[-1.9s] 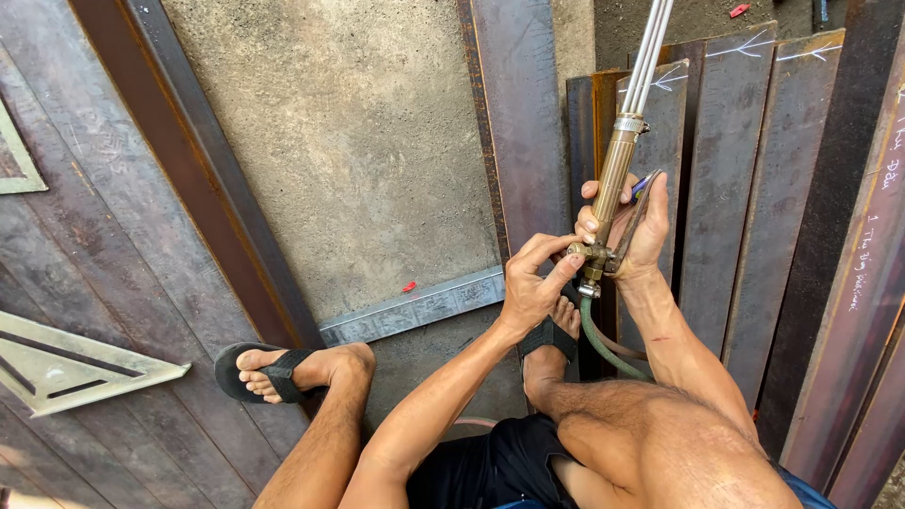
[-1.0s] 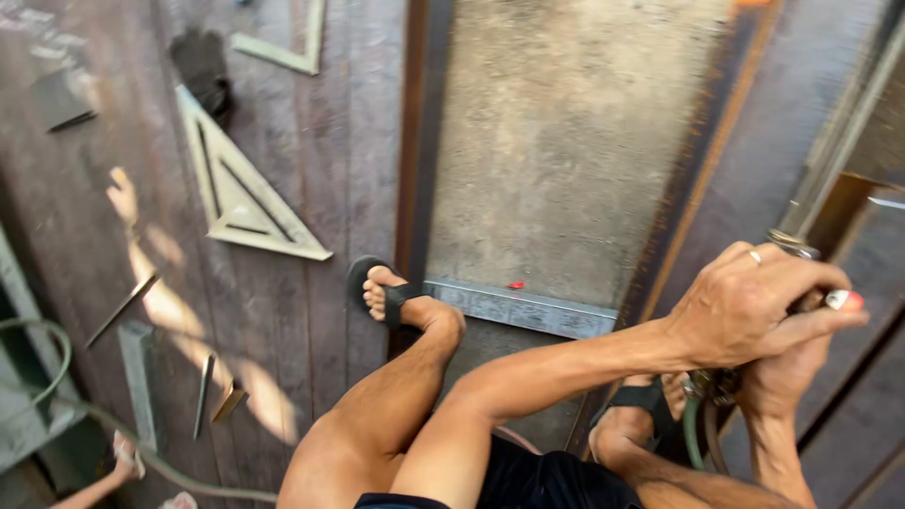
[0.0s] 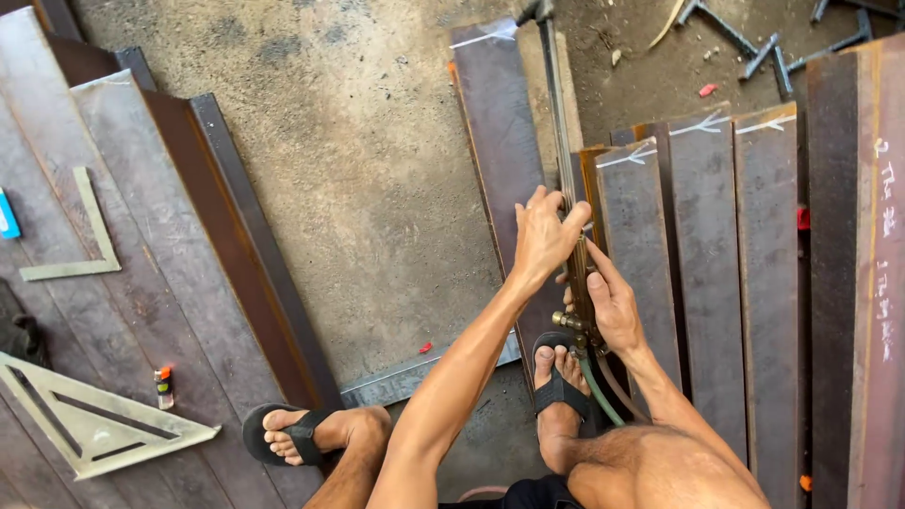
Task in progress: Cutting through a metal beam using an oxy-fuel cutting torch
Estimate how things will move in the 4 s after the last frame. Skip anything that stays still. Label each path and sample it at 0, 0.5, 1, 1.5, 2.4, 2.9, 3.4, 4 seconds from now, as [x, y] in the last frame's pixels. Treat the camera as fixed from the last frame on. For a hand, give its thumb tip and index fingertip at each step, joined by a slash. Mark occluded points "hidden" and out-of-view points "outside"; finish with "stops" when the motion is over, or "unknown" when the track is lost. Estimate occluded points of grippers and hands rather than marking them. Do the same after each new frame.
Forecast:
brass oxy-fuel cutting torch with hoses: [575, 238] [577, 223] [586, 225] [576, 222] [576, 218] stops
left hand: [588, 207]/[569, 218] [604, 225]/[572, 205] [615, 252]/[574, 206] [605, 253]/[567, 205] [606, 246]/[567, 202] stops
right hand: [595, 270]/[585, 240] [598, 261]/[587, 234] [607, 256]/[594, 227] [601, 255]/[588, 227] stops

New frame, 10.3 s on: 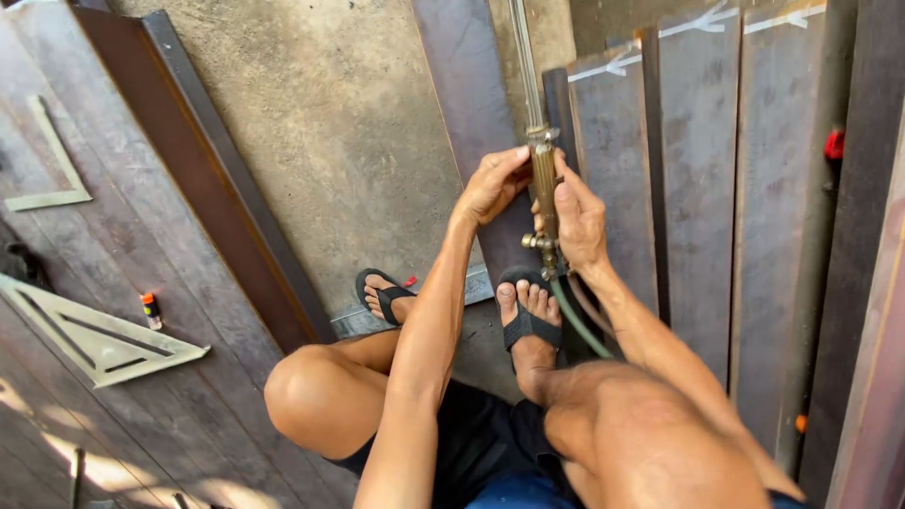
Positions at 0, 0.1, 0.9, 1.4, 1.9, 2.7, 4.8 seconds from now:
brass oxy-fuel cutting torch with hoses: [540, 146] [543, 147] [705, 197] [695, 222] [677, 203] outside [593, 85]
left hand: [530, 149]/[543, 146] [532, 149]/[545, 147] [367, 442]/[371, 439] [337, 409]/[342, 402] [293, 439]/[300, 424] [260, 501]/[266, 478] [345, 130]/[341, 125]
right hand: [564, 186]/[558, 155] [568, 185]/[560, 155] [586, 259]/[589, 256] [550, 255]/[552, 269] [730, 254]/[706, 189] outside [619, 113]/[598, 90]

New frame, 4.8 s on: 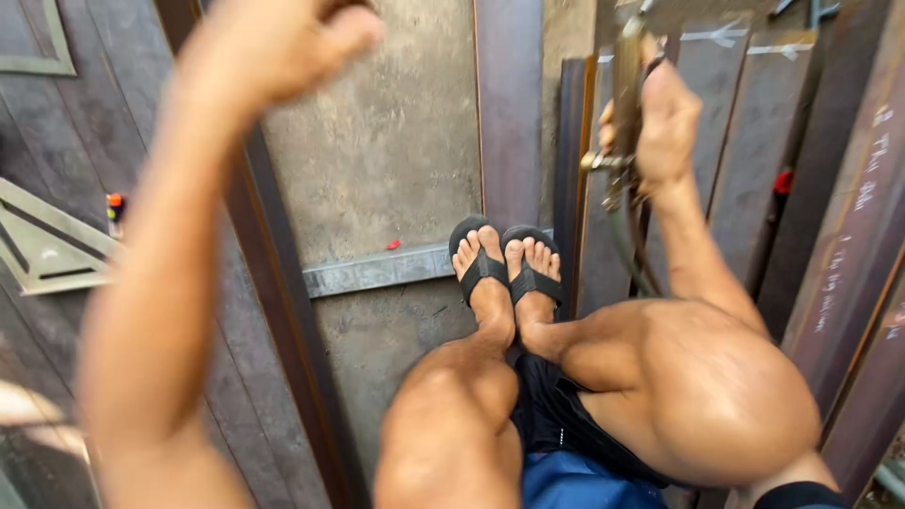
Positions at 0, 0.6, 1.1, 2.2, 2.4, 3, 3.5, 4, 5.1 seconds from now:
brass oxy-fuel cutting torch with hoses: [629, 45] [575, 126] [575, 124] [567, 118] [567, 121] [562, 122] [568, 124] [569, 114] [568, 116]
left hand: [408, 34]/[399, 34] [599, 151]/[570, 108] [597, 154]/[566, 102] [595, 141]/[564, 106] [595, 142]/[563, 107] [565, 97]/[572, 107] [567, 113]/[578, 108] [566, 103]/[579, 101] [564, 104]/[577, 102]
right hand: [649, 69]/[628, 55] [602, 160]/[583, 142] [591, 166]/[569, 149] [596, 145]/[568, 168] [590, 153]/[564, 174] [581, 153]/[560, 140] [588, 155]/[562, 149] [590, 144]/[567, 129] [587, 143]/[565, 127]

